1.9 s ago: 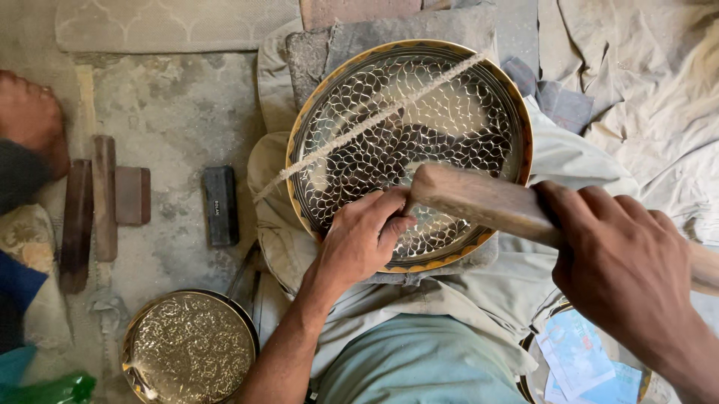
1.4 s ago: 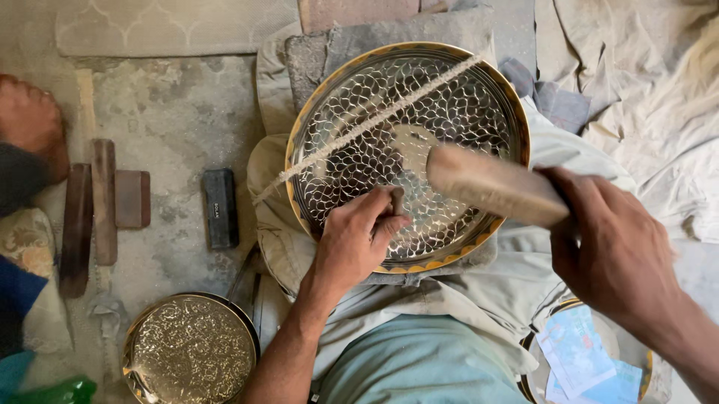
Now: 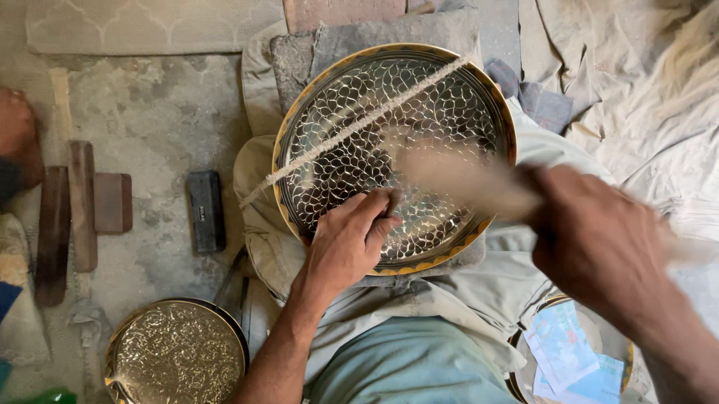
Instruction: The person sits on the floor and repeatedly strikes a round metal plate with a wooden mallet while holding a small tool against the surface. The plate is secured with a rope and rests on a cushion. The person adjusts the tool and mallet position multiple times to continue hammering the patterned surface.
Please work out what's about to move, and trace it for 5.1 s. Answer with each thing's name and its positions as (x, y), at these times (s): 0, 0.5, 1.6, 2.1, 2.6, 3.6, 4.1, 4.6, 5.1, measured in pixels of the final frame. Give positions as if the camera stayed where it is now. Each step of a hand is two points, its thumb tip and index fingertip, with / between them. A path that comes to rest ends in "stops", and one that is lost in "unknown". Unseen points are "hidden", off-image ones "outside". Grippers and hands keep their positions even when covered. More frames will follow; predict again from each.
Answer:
long wooden mallet: (530, 202) (534, 190) (551, 141) (517, 188) (523, 194) (562, 129) (563, 118) (561, 195) (570, 236)
small metal punch tool: (393, 200) (394, 199) (390, 198) (391, 199) (392, 200) (394, 195) (394, 194) (330, 206) (361, 208)
left hand: (397, 218)/(394, 195) (396, 219)/(393, 199) (396, 214)/(391, 194) (397, 218)/(391, 200) (393, 222)/(391, 198) (392, 219)/(389, 194) (390, 216)/(391, 192) (350, 215)/(345, 199) (376, 226)/(366, 205)
right hand: (539, 206)/(542, 156) (541, 212)/(525, 158) (521, 202)/(516, 150) (526, 210)/(524, 155) (532, 219)/(525, 167) (520, 205)/(521, 160) (529, 202)/(528, 152) (573, 226)/(578, 186) (543, 266)/(565, 234)

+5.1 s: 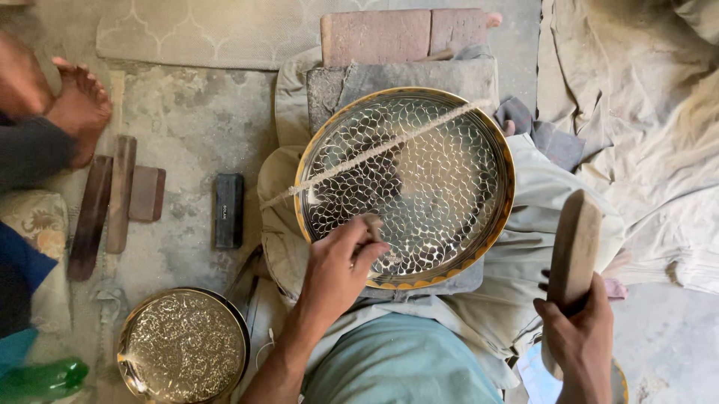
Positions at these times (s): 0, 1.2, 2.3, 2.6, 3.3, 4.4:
long wooden mallet: (570, 275) (544, 251) (513, 236) (517, 251) (527, 249) (485, 194)
small metal punch tool: (372, 227) (386, 237) (388, 238) (385, 245) (387, 235) (363, 252)
left hand: (384, 245)/(376, 224) (392, 252)/(385, 231) (391, 253)/(388, 233) (391, 255)/(387, 239) (393, 251)/(390, 230) (386, 258)/(369, 258)
right hand: (540, 300)/(565, 272) (516, 252)/(498, 206) (519, 256)/(492, 197) (516, 256)/(495, 206) (517, 254)/(503, 207) (478, 203)/(436, 156)

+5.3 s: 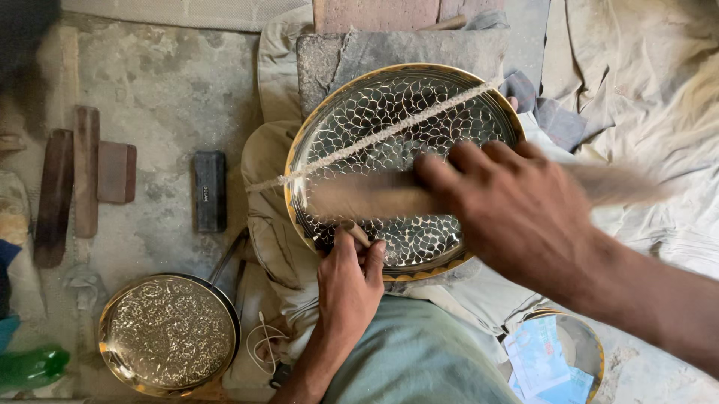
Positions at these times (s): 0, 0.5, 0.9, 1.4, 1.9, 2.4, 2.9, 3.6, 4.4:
long wooden mallet: (489, 191) (521, 189) (470, 195) (500, 186) (483, 201) (464, 184) (464, 186) (454, 185) (517, 191)
small metal punch tool: (358, 235) (364, 242) (361, 234) (364, 239) (345, 243) (364, 230) stops
left hand: (383, 243)/(366, 239) (383, 243)/(366, 238) (384, 243)/(365, 231) (383, 241)/(366, 238) (368, 240)/(352, 238) (383, 242)/(368, 238) (381, 241)/(366, 235) stops
right hand: (459, 194)/(430, 160) (464, 199)/(432, 164) (452, 196)/(429, 161) (460, 199)/(442, 167) (487, 203)/(454, 168) (487, 204)/(455, 145) (487, 193)/(445, 161) (470, 200)/(446, 162) (476, 205)/(464, 176)

